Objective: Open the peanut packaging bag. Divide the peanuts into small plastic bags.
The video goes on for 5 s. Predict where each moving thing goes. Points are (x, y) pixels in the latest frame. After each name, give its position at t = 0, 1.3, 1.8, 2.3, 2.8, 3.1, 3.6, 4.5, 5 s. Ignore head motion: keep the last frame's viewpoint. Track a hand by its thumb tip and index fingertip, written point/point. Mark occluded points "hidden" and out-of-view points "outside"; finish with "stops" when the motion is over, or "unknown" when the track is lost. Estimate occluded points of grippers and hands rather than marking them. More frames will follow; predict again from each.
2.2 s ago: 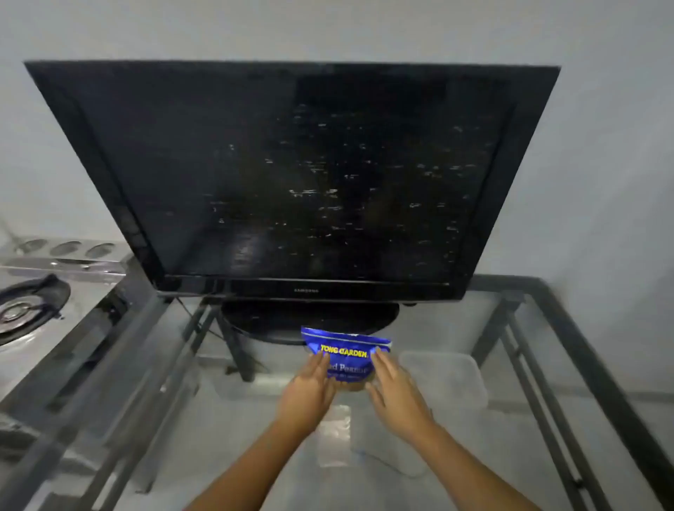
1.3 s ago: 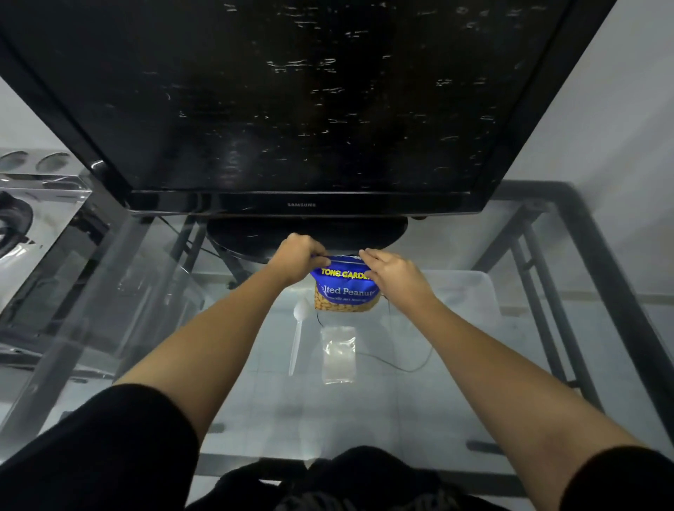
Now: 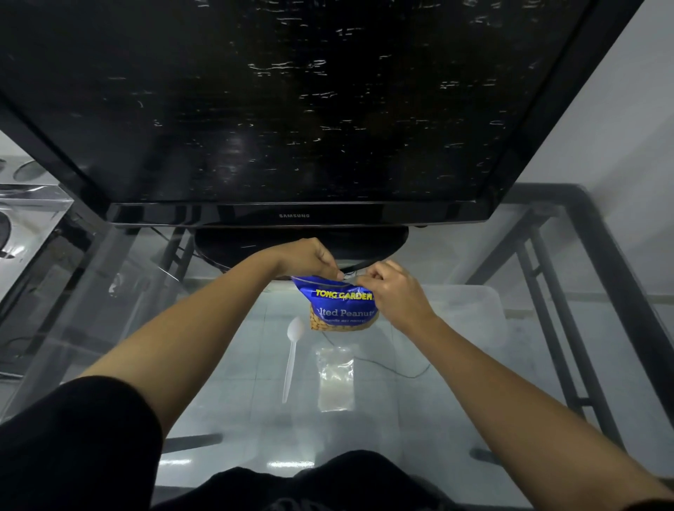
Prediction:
white plastic spoon: (291, 356) (291, 356) (291, 356) (291, 356) (286, 257) (305, 268) (317, 273) (325, 299) (325, 299)
small clear zip bag: (336, 379) (336, 379) (336, 379) (336, 379) (336, 379) (336, 379) (336, 379) (336, 379) (352, 345)
left hand: (342, 274)/(336, 280) (353, 250)/(350, 247) (323, 284)/(329, 263) (298, 363)/(283, 360) (275, 274)/(280, 261) (291, 242)/(289, 242) (317, 245)/(302, 229) (327, 360)/(324, 359) (331, 341)/(331, 341)
right hand: (354, 317)/(360, 283) (360, 318)/(357, 320) (361, 288)/(363, 260) (359, 283)/(361, 258) (358, 282)/(363, 257) (358, 283)/(364, 256) (356, 282)/(363, 251) (370, 391)/(380, 356) (359, 359)/(363, 342)

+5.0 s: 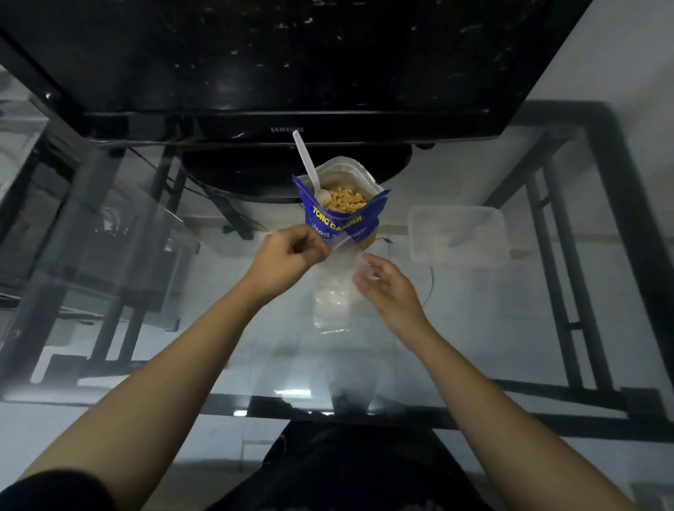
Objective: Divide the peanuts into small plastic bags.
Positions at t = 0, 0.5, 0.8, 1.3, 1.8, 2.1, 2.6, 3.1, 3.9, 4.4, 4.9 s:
white plastic spoon: (311, 170) (311, 170) (311, 170) (311, 170) (311, 170) (311, 170) (311, 170) (311, 170) (311, 157) (312, 178) (295, 166)
small clear zip bag: (347, 258) (362, 191) (366, 164) (361, 156) (359, 160) (367, 147) (373, 154) (370, 162) (387, 172) (380, 187) (382, 178)
left hand: (324, 253)/(324, 254) (331, 191)/(332, 170) (330, 152)/(346, 151) (311, 148)/(318, 150) (333, 143)/(339, 145) (323, 136)/(333, 135) (333, 143)/(339, 142) (335, 149)/(345, 149) (312, 137)/(307, 151) (301, 166)/(307, 173) (270, 151)/(277, 159)
right hand: (353, 271)/(358, 258) (387, 202)/(394, 158) (387, 173)/(394, 121) (393, 152)/(412, 96) (341, 201)/(357, 97) (372, 157)/(385, 101) (380, 153)/(407, 82) (343, 184)/(356, 129) (365, 186)/(382, 162) (362, 194)/(377, 178) (360, 194)/(378, 169)

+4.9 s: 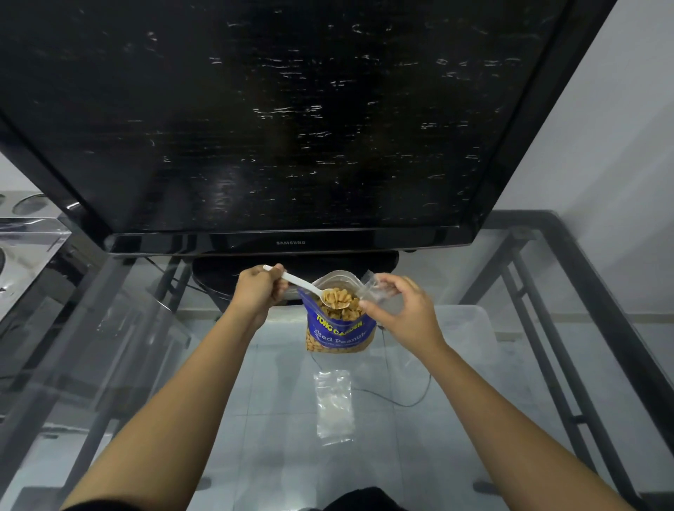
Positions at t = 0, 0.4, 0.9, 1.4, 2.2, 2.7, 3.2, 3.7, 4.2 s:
white plastic spoon: (304, 284) (300, 256) (352, 235) (312, 238) (325, 290) (307, 257) (359, 251) (369, 229) (332, 282)
small clear zip bag: (379, 290) (362, 292) (363, 277) (379, 276) (382, 290) (369, 296) (368, 296) (372, 294) (405, 329)
left hand: (279, 265)/(284, 271) (275, 232)/(281, 239) (356, 204)/(352, 218) (302, 215)/(307, 224) (297, 270)/(304, 278) (279, 230)/(285, 237) (366, 221)/(362, 233) (378, 194)/(371, 208) (323, 260)/(319, 266)
right hand: (360, 303)/(374, 279) (341, 303)/(357, 276) (343, 281)/(361, 258) (363, 282)/(376, 262) (370, 291)/(377, 276) (351, 302)/(367, 274) (358, 290)/(366, 272) (372, 278)/(373, 269) (405, 309)/(405, 308)

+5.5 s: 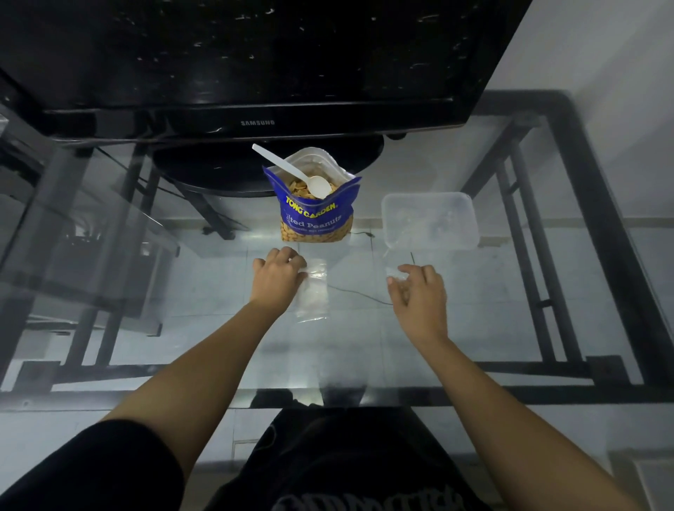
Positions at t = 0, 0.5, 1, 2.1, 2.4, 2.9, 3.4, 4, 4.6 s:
white plastic spoon: (293, 171) (293, 171) hidden hidden (295, 173) (292, 171) (302, 179) (267, 135) (277, 123)
small clear zip bag: (400, 276) (406, 295) stops
small clear zip bag: (313, 291) (329, 250) (318, 169) (328, 159) (353, 163) (354, 185) (356, 184) (332, 168) (348, 153)
left hand: (301, 270)/(299, 257) (313, 244)/(308, 236) (290, 155)/(303, 142) (294, 128)/(292, 119) (276, 145)/(270, 153) (287, 150)/(288, 156) (270, 151)/(278, 162) (230, 98)/(236, 107) (255, 66)/(260, 88)
right hand: (391, 278)/(401, 268) (327, 265)/(340, 247) (323, 176)/(338, 132) (309, 171)/(319, 129) (326, 177)/(342, 143) (328, 194)/(345, 170) (331, 194)/(347, 169) (313, 179)/(330, 146) (324, 154)/(348, 138)

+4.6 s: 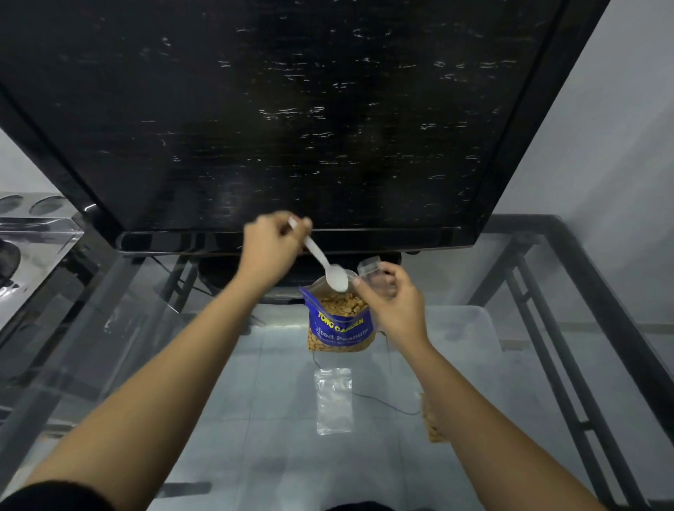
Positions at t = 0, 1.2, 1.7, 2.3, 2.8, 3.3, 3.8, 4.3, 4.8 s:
white plastic spoon: (318, 254) (314, 288) (308, 259) (343, 224) (326, 304) (327, 309) stops
small clear zip bag: (376, 278) (380, 290) (358, 288) (358, 291) (399, 351) (405, 408) (408, 418) stops
small clear zip bag: hidden hidden hidden hidden hidden (336, 401) (337, 399) (358, 341) (353, 286)
left hand: (307, 217)/(308, 231) (284, 266)/(289, 274) (286, 232)/(292, 240) (337, 176)/(335, 192) (304, 274)/(280, 270) (326, 383)/(321, 368) (327, 384)/(326, 381) (334, 323)/(342, 321) (323, 285)/(339, 282)
right hand: (356, 280)/(376, 264) (365, 297)/(380, 271) (342, 295)/(357, 270) (364, 277)/(373, 259) (394, 352)/(397, 328) (407, 409)/(403, 385) (411, 412)/(407, 387) (370, 345)/(382, 329) (367, 286)/(381, 260)

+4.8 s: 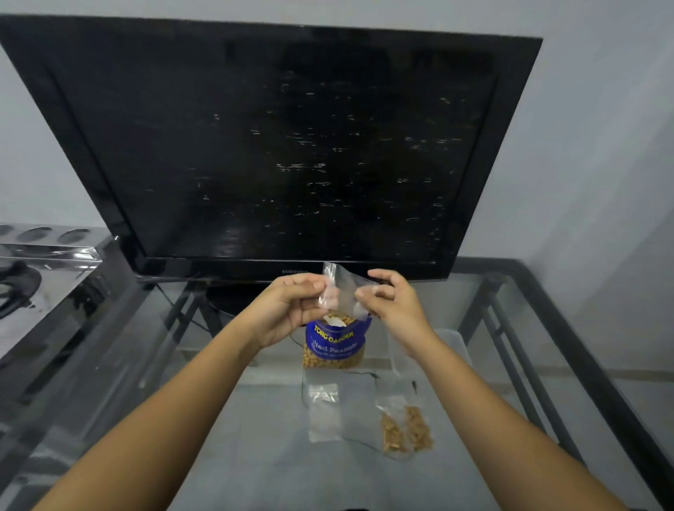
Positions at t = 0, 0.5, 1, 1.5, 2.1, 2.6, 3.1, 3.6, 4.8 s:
white plastic spoon: (330, 317) (330, 317) (330, 317) (330, 317) (320, 311) (321, 303) (323, 313) (322, 308) (312, 255)
small clear zip bag: (345, 290) (347, 290) (353, 290) (359, 287) (379, 290) (369, 312) (369, 315) (370, 314) (366, 297)
left hand: (322, 286)/(335, 283) (320, 283)/(324, 284) (326, 282)/(328, 285) (337, 280)/(342, 282) (305, 286)/(296, 291) (322, 279)/(321, 283) (310, 291)/(313, 298) (297, 289)/(302, 295) (297, 223)/(299, 232)
right hand: (356, 291)/(367, 273) (363, 289)/(378, 266) (380, 285)/(386, 255) (340, 302)/(349, 264) (364, 302)/(374, 275) (352, 319)/(363, 300) (352, 318)/(362, 304) (356, 316)/(364, 305) (350, 296)/(364, 287)

